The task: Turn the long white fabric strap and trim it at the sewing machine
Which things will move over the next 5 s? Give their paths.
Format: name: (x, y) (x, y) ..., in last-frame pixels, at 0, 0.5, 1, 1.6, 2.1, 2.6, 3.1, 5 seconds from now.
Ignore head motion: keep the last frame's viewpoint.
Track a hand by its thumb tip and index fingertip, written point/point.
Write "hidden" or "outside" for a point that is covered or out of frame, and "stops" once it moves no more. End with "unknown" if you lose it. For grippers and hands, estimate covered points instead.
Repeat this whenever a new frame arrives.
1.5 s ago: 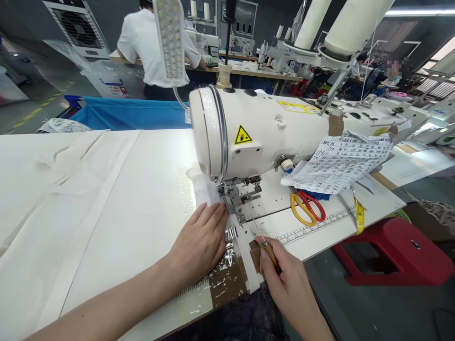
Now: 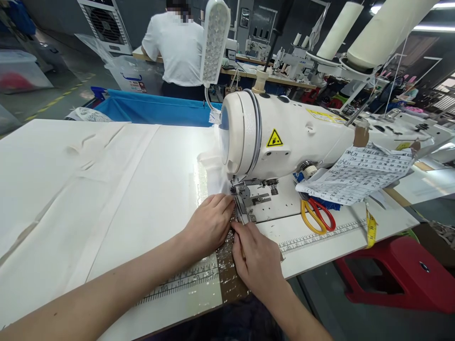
long white fabric strap: (242, 219) (246, 217) (259, 247) (252, 279) (245, 292) outside hidden (264, 263)
wooden-handled awl: hidden hidden (258, 315) (230, 302) (237, 315) (247, 271) (245, 304) outside
small sheer white fabric piece: (213, 178) (213, 168) stops
left hand: (230, 215)/(237, 204) (228, 210)/(232, 198) (226, 206)/(229, 194) (219, 237)/(228, 219) outside/(232, 327) unknown
right hand: (239, 234)/(232, 224) (239, 234)/(233, 220) (269, 322)/(258, 329) (231, 315)/(222, 307) (232, 328)/(224, 318) (243, 277)/(236, 268) (239, 317)/(233, 299) unknown

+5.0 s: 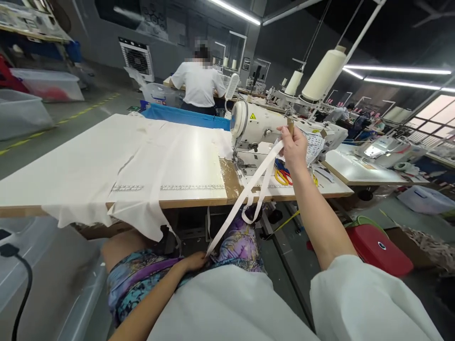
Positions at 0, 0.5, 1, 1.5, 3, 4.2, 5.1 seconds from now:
long white fabric strap: (249, 188) (245, 176) (243, 165) (252, 169) (298, 140) (314, 169) (316, 177)
wooden-handled awl: (290, 121) (285, 108) (283, 97) (301, 91) outside outside outside
right hand: (283, 124)/(277, 129) (280, 111)/(265, 116) (278, 97)/(266, 105) (289, 90)/(279, 103) outside outside (447, 48)/(444, 43)

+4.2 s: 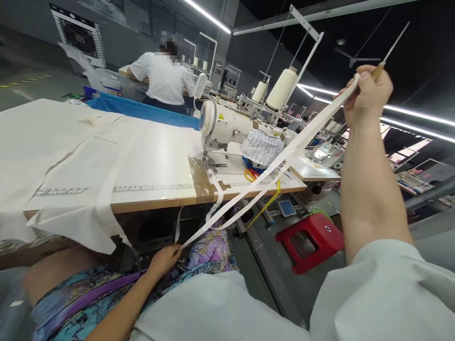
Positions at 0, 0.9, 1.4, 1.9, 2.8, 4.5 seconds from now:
long white fabric strap: (274, 166) (276, 173) (266, 182) (262, 208) (241, 193) (263, 249)
wooden-handled awl: (381, 66) (371, 74) (364, 118) (318, 151) (302, 137) hidden
left hand: (181, 250)/(184, 251) (188, 252)/(189, 255) (178, 240)/(180, 241) (186, 248)/(187, 253) (182, 234)/(188, 252) (201, 260)/(195, 272)
right hand: (361, 77)/(362, 68) (350, 81)/(347, 77) (345, 123)/(346, 122) (307, 153)/(307, 156) (290, 143)/(292, 150) (266, 186)/(260, 190)

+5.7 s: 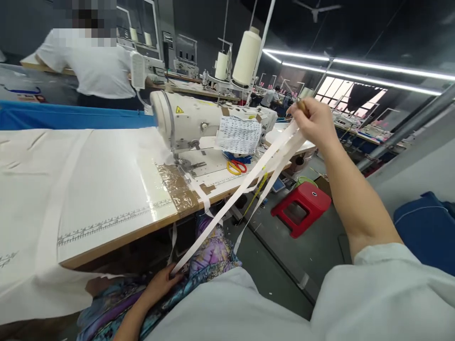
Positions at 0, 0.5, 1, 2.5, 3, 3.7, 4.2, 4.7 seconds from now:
long white fabric strap: (245, 184) (262, 170) (274, 192) (189, 205) (190, 205) (228, 227) (264, 202) (279, 201)
wooden-handled awl: (300, 103) (344, 64) hidden (251, 167) (253, 166) (243, 216) (330, 167) (421, 130)
left hand: (185, 272)/(185, 269) (181, 265)/(180, 271) (182, 279)/(180, 284) unknown
right hand: (291, 110)/(301, 119) (339, 74)/(340, 83) unknown

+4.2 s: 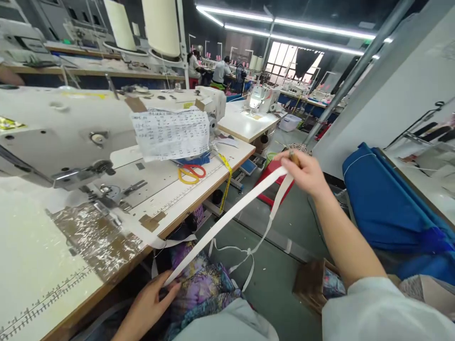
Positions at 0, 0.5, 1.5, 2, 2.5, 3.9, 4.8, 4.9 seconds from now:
long white fabric strap: (231, 214) (248, 209) (215, 255) (250, 220) (239, 227) (180, 166) (164, 179) (155, 180)
wooden-handled awl: (293, 158) (376, 97) (257, 212) (358, 119) (326, 155) outside outside outside
left hand: (181, 282)/(181, 278) (149, 302)/(153, 299) (178, 307)/(177, 309) (159, 316)/(158, 310) (144, 332)/(147, 330) (168, 307)/(171, 304) (147, 320)/(155, 307) (149, 323)/(157, 310)
right hand: (280, 159)/(274, 161) (362, 93)/(352, 100) (243, 218)/(239, 220) (332, 122)/(331, 125) (312, 157)/(312, 156) outside outside outside

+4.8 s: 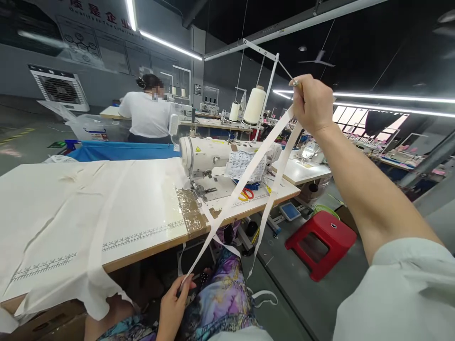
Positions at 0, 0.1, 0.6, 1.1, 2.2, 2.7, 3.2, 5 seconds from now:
long white fabric strap: (242, 184) (238, 183) (250, 197) (217, 300) (264, 195) (241, 268) (232, 264) (267, 234)
wooden-handled awl: (295, 83) (289, 83) (298, 105) (216, 278) (327, 101) (281, 205) (254, 231) hidden
left hand: (192, 278)/(194, 279) (192, 281)/(193, 283) (196, 289)/(197, 298) (212, 313)/(218, 325) (195, 307)/(198, 304) outside (211, 301)/(208, 309) (208, 309)/(209, 320)
right hand: (294, 91)/(290, 87) (286, 92)/(284, 88) (296, 113)/(292, 110) (219, 280)/(209, 282) (318, 108)/(310, 108) (282, 209)/(281, 213) (245, 237)/(241, 240) (305, 180)/(301, 180)

